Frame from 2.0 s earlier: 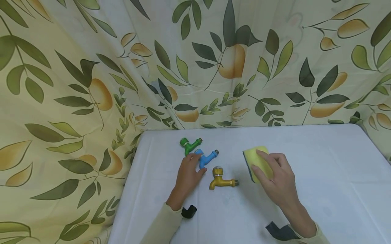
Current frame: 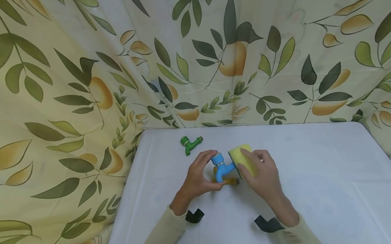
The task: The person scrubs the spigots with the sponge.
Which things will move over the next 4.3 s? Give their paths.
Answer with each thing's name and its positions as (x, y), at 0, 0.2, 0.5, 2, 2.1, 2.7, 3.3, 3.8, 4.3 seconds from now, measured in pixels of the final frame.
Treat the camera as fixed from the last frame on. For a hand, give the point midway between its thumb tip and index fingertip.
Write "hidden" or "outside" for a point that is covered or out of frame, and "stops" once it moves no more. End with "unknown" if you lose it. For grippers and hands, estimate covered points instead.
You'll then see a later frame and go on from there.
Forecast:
yellow sponge with dark scouring side: (243, 160) (240, 161) (242, 160) (250, 161) (250, 160) (247, 163) (242, 167) (243, 160) (237, 166)
blue spigot: (222, 169) (226, 171) (228, 171) (226, 168) (227, 167) (226, 167) (225, 168) (230, 170) (227, 176)
left hand: (228, 167) (232, 168) (234, 169) (232, 168) (232, 166) (232, 166) (232, 166) (237, 169) (236, 169)
right hand: (247, 159) (244, 161) (243, 161) (251, 163) (252, 162) (250, 162) (249, 163) (245, 164) (241, 172)

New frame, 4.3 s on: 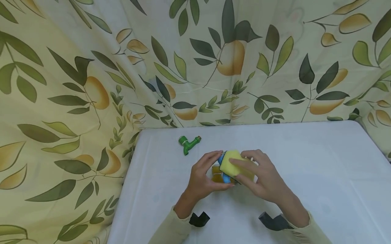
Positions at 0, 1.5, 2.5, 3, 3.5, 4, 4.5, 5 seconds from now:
yellow sponge with dark scouring side: (236, 166) (238, 164) (236, 179) (235, 179) (237, 165) (238, 167) (245, 163) (240, 165)
blue spigot: (225, 176) (224, 174) (222, 168) (218, 170) (222, 174) (222, 174) (225, 171) (224, 166)
left hand: (234, 169) (235, 171) (237, 172) (233, 166) (234, 167) (234, 167) (234, 165) (231, 161)
right hand: (239, 172) (241, 166) (238, 179) (237, 180) (240, 171) (242, 166) (249, 162) (244, 163)

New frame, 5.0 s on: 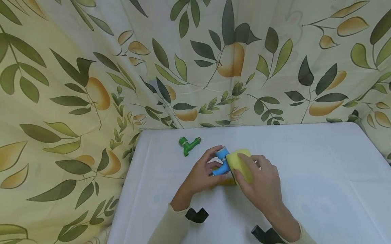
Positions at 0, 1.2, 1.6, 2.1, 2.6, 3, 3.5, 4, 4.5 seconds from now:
yellow sponge with dark scouring side: (240, 166) (239, 164) (236, 168) (234, 172) (236, 172) (239, 161) (238, 166) (240, 162) (242, 156)
blue spigot: (224, 167) (226, 172) (223, 175) (220, 173) (220, 174) (225, 173) stops
left hand: (231, 162) (225, 168) (224, 168) (225, 164) (221, 167) (227, 165) (230, 166) (235, 172) (236, 172)
right hand: (244, 164) (242, 161) (241, 163) (236, 170) (239, 170) (241, 164) (244, 164) (246, 160) (244, 158)

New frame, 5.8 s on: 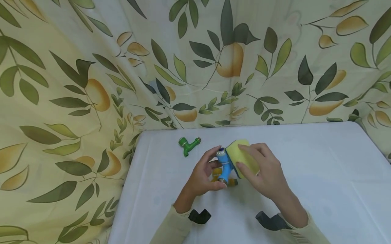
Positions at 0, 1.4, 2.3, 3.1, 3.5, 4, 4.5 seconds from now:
yellow sponge with dark scouring side: (242, 159) (232, 165) (241, 158) (236, 165) (239, 161) (241, 167) (249, 159)
blue spigot: (226, 168) (218, 151) (217, 153) (221, 163) (226, 170) (233, 180) (224, 161)
left hand: (229, 163) (216, 149) (214, 149) (223, 156) (228, 155) (235, 167) (229, 161)
right hand: (245, 159) (238, 161) (244, 157) (242, 159) (244, 159) (245, 168) (249, 157)

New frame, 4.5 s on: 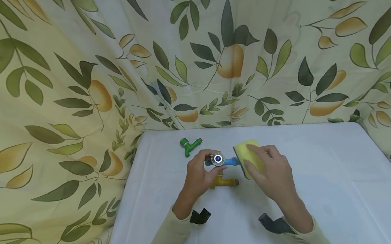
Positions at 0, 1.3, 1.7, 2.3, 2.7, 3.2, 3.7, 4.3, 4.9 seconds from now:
yellow sponge with dark scouring side: (249, 159) (237, 162) (242, 160) (239, 156) (239, 155) (249, 151) (253, 152) (250, 157) (257, 158)
blue spigot: (225, 161) (217, 155) (221, 157) (220, 159) (223, 160) (224, 158) (220, 157) (218, 158) (212, 157)
left hand: (229, 160) (224, 155) (229, 160) (239, 172) (242, 175) (229, 162) (223, 157) (221, 157) (217, 145)
right hand: (250, 157) (243, 159) (245, 158) (245, 154) (242, 154) (251, 151) (257, 148) (255, 148) (262, 151)

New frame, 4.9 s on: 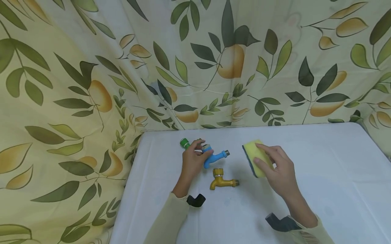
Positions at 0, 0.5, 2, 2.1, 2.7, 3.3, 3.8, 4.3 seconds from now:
yellow sponge with dark scouring side: (257, 159) (258, 162) (259, 165) (259, 165) (258, 165) (250, 160) (248, 153) (244, 157)
green spigot: (186, 144) (186, 144) (191, 145) (191, 146) (191, 146) (210, 153) (224, 158) (222, 160)
left hand: (217, 146) (224, 150) (197, 145) (196, 146) (194, 147) (214, 155) (228, 159) (230, 161)
right hand: (262, 151) (263, 155) (263, 158) (263, 159) (262, 159) (254, 155) (248, 155) (249, 157)

